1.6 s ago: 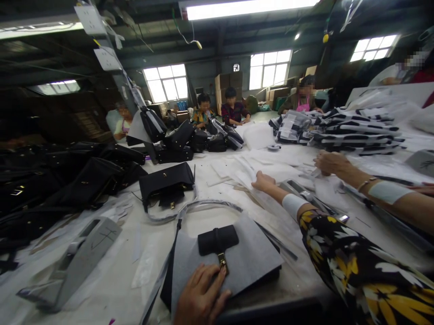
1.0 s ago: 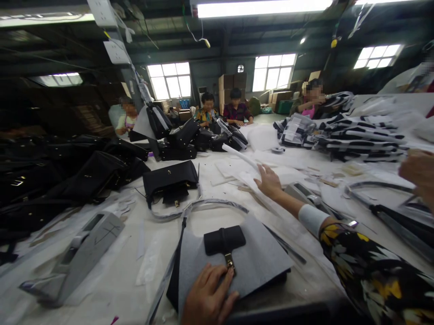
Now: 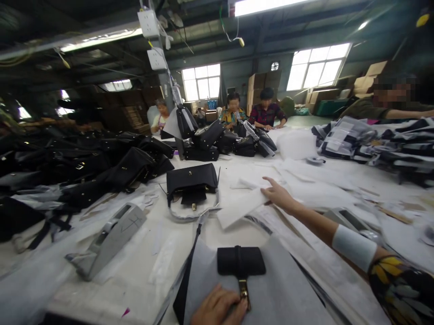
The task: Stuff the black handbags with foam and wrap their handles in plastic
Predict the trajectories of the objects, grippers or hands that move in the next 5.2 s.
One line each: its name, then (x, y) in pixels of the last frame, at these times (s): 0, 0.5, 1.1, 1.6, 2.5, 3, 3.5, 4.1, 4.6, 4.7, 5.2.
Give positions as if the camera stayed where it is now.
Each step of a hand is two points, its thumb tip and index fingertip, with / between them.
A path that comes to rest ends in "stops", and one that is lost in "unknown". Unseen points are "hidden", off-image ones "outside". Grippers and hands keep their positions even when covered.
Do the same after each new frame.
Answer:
black handbag with foam-covered flap: (244, 280) (248, 294) (237, 283) (241, 283) (250, 297) (251, 300) (253, 299) (248, 296) stops
rectangular white foam pad: (242, 208) (228, 221) (230, 295) (235, 297) (258, 302) (263, 309) (270, 294) (253, 289) (247, 294) stops
long folded white foam strip: (274, 198) (274, 198) (274, 198) (274, 198) (265, 196) (266, 248) outside hidden hidden hidden hidden
left hand: (246, 323)/(247, 305) outside/(250, 306) outside/(245, 313) outside outside/(259, 307) outside/(259, 306) outside/(259, 300) outside/(258, 295) outside/(262, 298) outside/(263, 298) outside/(271, 305)
right hand: (261, 189)/(258, 180) (247, 222)/(237, 211) (261, 318)/(238, 284) (260, 323)/(241, 291) (277, 201)/(279, 195) unknown

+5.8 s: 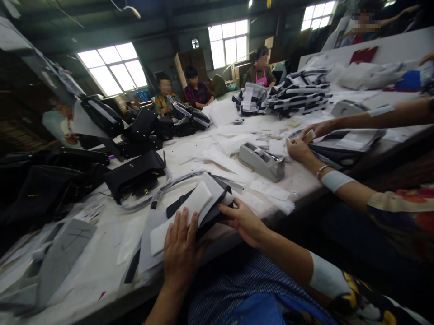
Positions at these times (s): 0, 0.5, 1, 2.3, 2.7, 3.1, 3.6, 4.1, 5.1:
black handbag with foam-covered flap: (186, 217) (183, 210) (181, 210) (95, 220) (105, 213) (125, 208) (152, 202) (177, 212) (191, 214)
rectangular white foam pad: (183, 217) (174, 210) (169, 205) (23, 227) (36, 214) (82, 204) (131, 208) (169, 211) (195, 213)
translucent wrapping strip: (268, 191) (265, 191) (265, 191) (240, 203) (227, 188) (233, 194) (231, 197) (222, 226) (239, 228)
left hand: (203, 234)/(197, 213) (185, 226)/(180, 208) (183, 225)/(174, 207) (93, 235)/(72, 229) (103, 232)/(82, 229) (128, 229)/(98, 223) (153, 226)/(126, 214) (181, 225)/(179, 204) (206, 222)/(209, 208)
right hand: (219, 205)/(220, 199) (249, 187)/(246, 181) (245, 175)/(248, 178) (198, 185)/(192, 180) (187, 154)/(188, 141) (241, 224)/(226, 202) (218, 211)/(215, 191) (206, 231)/(204, 213) (191, 182)/(194, 179)

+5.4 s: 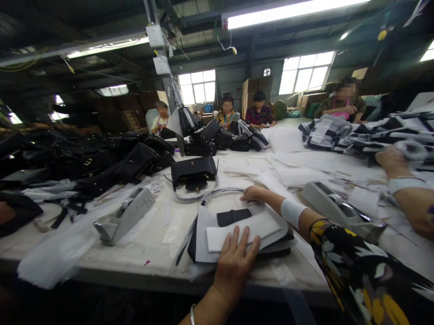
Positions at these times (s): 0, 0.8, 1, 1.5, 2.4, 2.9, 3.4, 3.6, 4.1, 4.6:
translucent wrapping strip: (286, 275) (260, 220) (267, 234) (277, 250) (279, 260) (276, 256) (277, 259) (278, 265) (278, 267) (277, 261)
left hand: (250, 249)/(259, 238) (244, 248)/(253, 237) (245, 249)/(254, 237) (245, 257)/(263, 239) (258, 257)/(266, 240) (272, 257)/(265, 234) (264, 250)/(268, 239) stops
right hand: (238, 196)/(239, 195) (267, 223)/(256, 207) (279, 244)/(266, 235) (280, 252)/(269, 250) (291, 269)/(283, 260) (274, 243)/(266, 239) (274, 246)/(268, 242) (253, 223)/(246, 211) (255, 220)/(250, 221) (295, 291)/(279, 279)

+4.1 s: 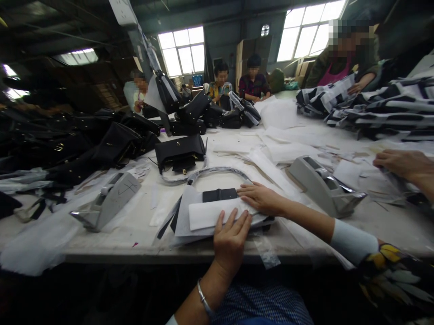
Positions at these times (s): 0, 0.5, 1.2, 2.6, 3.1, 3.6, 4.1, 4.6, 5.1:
translucent wrapping strip: (261, 239) (261, 235) (260, 239) (253, 209) (254, 207) (253, 205) (254, 207) (253, 207) (254, 211)
piece of clear tape: hidden hidden hidden hidden hidden (365, 184) (332, 201) (298, 218) (248, 209)
right hand: (241, 198)/(237, 199) (275, 258)/(261, 249) (280, 267)/(262, 267) (293, 183)/(291, 180) unknown

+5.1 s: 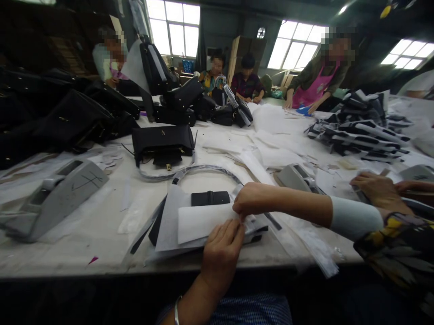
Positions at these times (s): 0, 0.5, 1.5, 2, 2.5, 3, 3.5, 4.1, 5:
black handbag with foam-covered flap: (209, 219) (209, 220) (213, 218) (214, 219) (213, 219) (214, 208) (209, 202) (203, 194) (210, 197)
rectangular white foam pad: (212, 222) (213, 222) (216, 222) (215, 220) (215, 217) (219, 206) (213, 194) (201, 182) (213, 191)
translucent wrapping strip: (248, 219) (248, 219) (246, 215) (244, 216) (245, 219) (245, 206) (242, 185) (229, 170) (244, 179)
translucent wrapping strip: hidden hidden hidden hidden hidden hidden (292, 235) (275, 221) (243, 262)
left hand: (239, 236)/(246, 226) (239, 237)/(246, 229) (243, 239)/(246, 228) (240, 240)/(249, 233) (215, 248)/(224, 228) (189, 239)/(199, 218) (196, 244)/(197, 220) (179, 232)/(172, 209) (189, 230)/(189, 210)
right hand: (241, 215)/(245, 215) (237, 216)/(237, 213) (227, 191)/(224, 184) (227, 195)/(222, 191) (252, 246)/(241, 232) (237, 240)/(235, 238) (212, 241)/(205, 224) (262, 245)/(263, 220) (212, 245)/(203, 229)

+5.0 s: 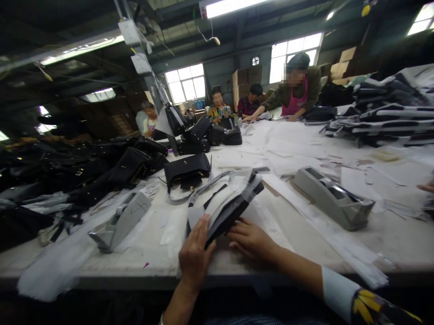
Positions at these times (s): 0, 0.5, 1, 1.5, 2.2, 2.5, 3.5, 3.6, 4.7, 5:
black handbag with foam-covered flap: (224, 206) (241, 222) (243, 225) (245, 224) (252, 222) (252, 221) (248, 230) (244, 232) (251, 221) (251, 224)
rectangular white foam pad: (225, 200) (244, 221) (248, 227) (248, 225) (255, 222) (254, 222) (251, 226) (251, 228) (254, 219) (254, 222)
translucent wrapping strip: (250, 187) (276, 223) (274, 224) (272, 225) (276, 215) (277, 216) (285, 247) (284, 249) (278, 216) (278, 215)
translucent wrapping strip: (252, 253) (231, 220) (219, 214) (205, 182) (240, 256) (240, 263) (245, 261) (244, 259) (241, 253) (235, 247)
left hand: (211, 236)/(207, 216) (227, 245)/(237, 235) (240, 254)/(248, 242) (238, 253)/(247, 240) (240, 256)/(238, 241) (238, 258)/(240, 242) (232, 260)/(243, 246) (233, 259)/(243, 245) (236, 255)/(243, 243) (236, 255)/(243, 243)
right hand: (231, 247)/(222, 235) (227, 195)/(230, 195) (213, 194)/(218, 196) (199, 177)/(202, 175) (249, 260)/(237, 258) (252, 278)/(241, 276) unknown

